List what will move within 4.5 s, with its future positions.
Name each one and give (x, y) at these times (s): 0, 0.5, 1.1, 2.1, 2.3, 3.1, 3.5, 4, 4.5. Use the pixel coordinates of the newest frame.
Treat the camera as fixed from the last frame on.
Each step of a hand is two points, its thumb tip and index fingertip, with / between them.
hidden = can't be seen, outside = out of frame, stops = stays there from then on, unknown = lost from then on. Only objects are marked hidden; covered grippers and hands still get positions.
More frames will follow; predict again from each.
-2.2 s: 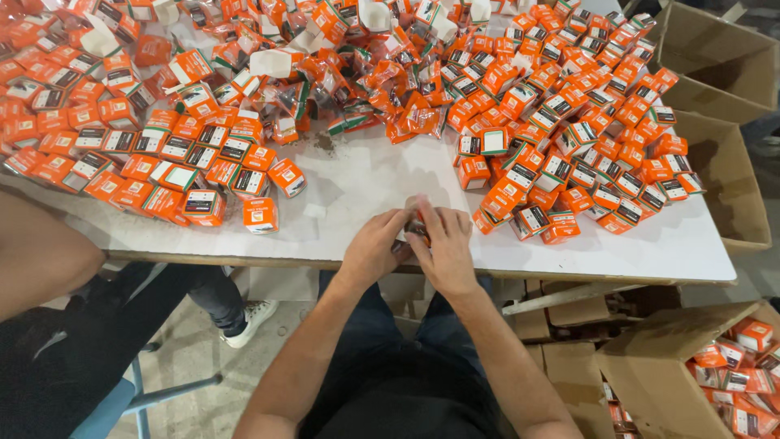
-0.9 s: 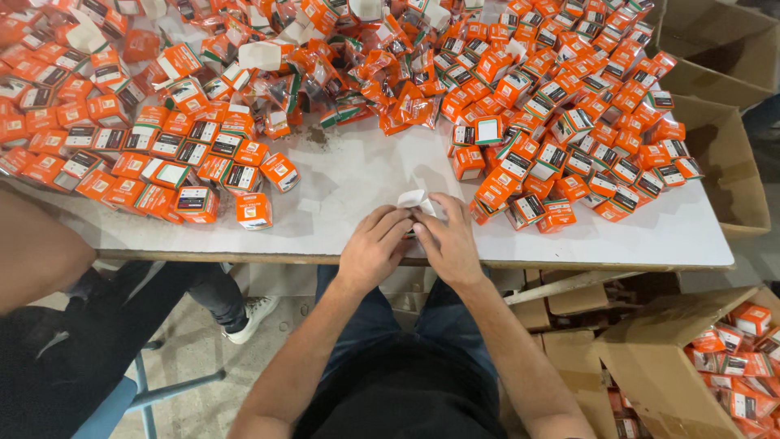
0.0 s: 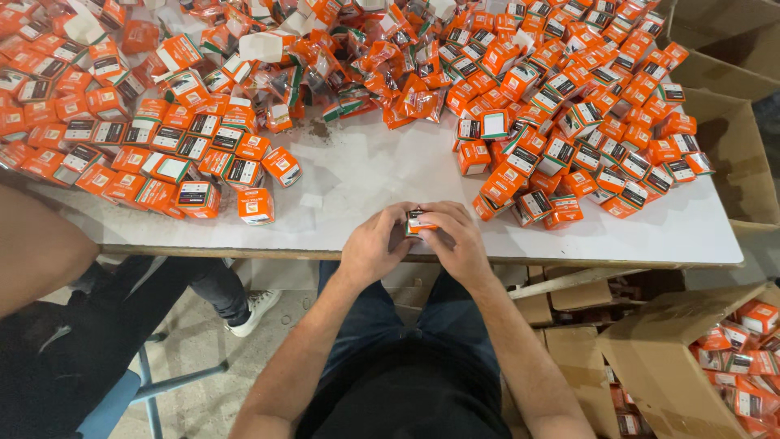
small orange carton: (262, 48) (262, 48) (262, 48) (262, 47) (269, 33) (418, 221) (414, 217) stops
orange and clear plastic packet: hidden hidden hidden (409, 212) (420, 210) (446, 217) (440, 216) (434, 216) (419, 214)
left hand: (410, 241)/(402, 215) (408, 247)/(410, 226) (407, 119)/(400, 96) (269, 51)/(252, 27) (267, 41)/(259, 21) (394, 225)/(403, 217) (412, 242)/(401, 222) (414, 236)/(414, 193) (412, 235)/(417, 198)
right hand: (423, 232)/(421, 217) (427, 247)/(425, 232) (551, 224)/(557, 211) (399, 216)/(408, 199) (418, 212)/(412, 194) (433, 211)/(439, 196) (432, 207)/(435, 198) (421, 228)/(443, 200) (413, 225)/(422, 203)

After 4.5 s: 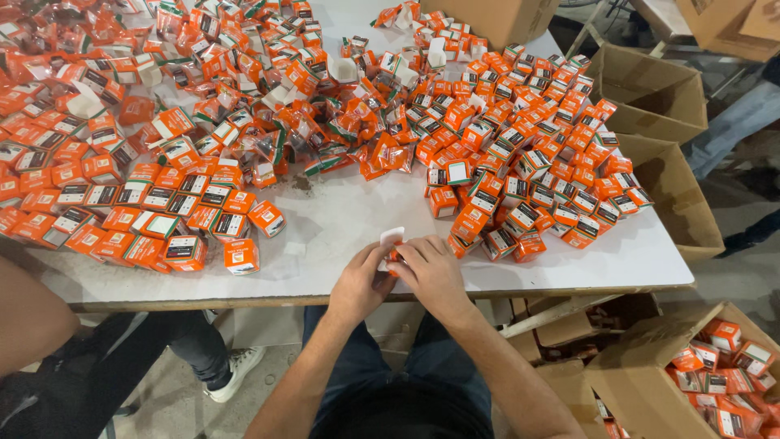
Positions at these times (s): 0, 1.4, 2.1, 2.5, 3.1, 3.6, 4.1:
small orange carton: (392, 257) (397, 258) (401, 265) (401, 264) (401, 267) (438, 256) (474, 245)
orange and clear plastic packet: hidden (371, 168) (371, 168) (371, 168) (371, 168) (371, 168) (372, 189)
left hand: (391, 277)/(393, 242) (390, 277)/(393, 258) (392, 286)/(390, 259) (388, 287)/(393, 266) (388, 284)/(392, 263) (420, 225)/(428, 191) (370, 185)/(365, 183)
right hand: (391, 267)/(398, 246) (406, 264)/(405, 249) (403, 272)/(402, 259) (401, 284)/(403, 261) (401, 283)/(392, 268) (421, 277)/(432, 261) (425, 271)/(430, 257)

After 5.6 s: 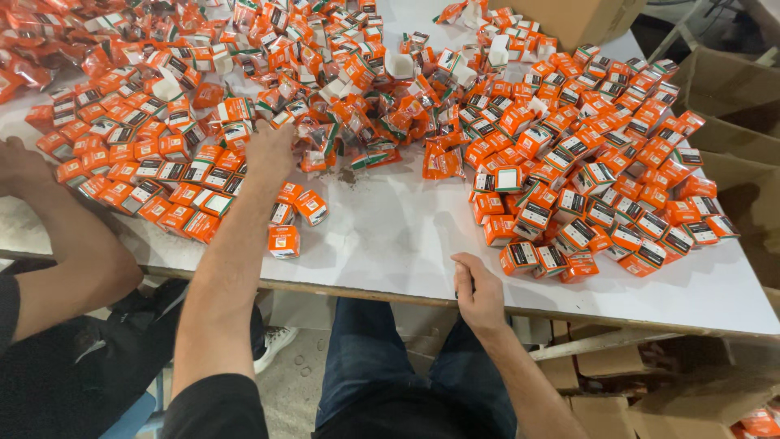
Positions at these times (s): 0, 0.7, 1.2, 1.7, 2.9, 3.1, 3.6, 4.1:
orange and clear plastic packet: (466, 282) (461, 269) (467, 270) (439, 249) (431, 275) (438, 269) hidden hidden
left hand: (299, 149)/(291, 127) (410, 277)/(412, 266) (430, 282)/(426, 248) (431, 284)/(428, 245) (426, 284)/(432, 261) (429, 285)/(432, 265) (424, 287)/(425, 268) (426, 287)/(419, 260)
right hand: (456, 267)/(455, 258) (449, 261)/(453, 253) (452, 283)/(471, 252) (436, 278)/(434, 256) (436, 277)/(443, 258) (439, 278)/(451, 254) (439, 271)/(443, 251) (433, 280)/(434, 265)

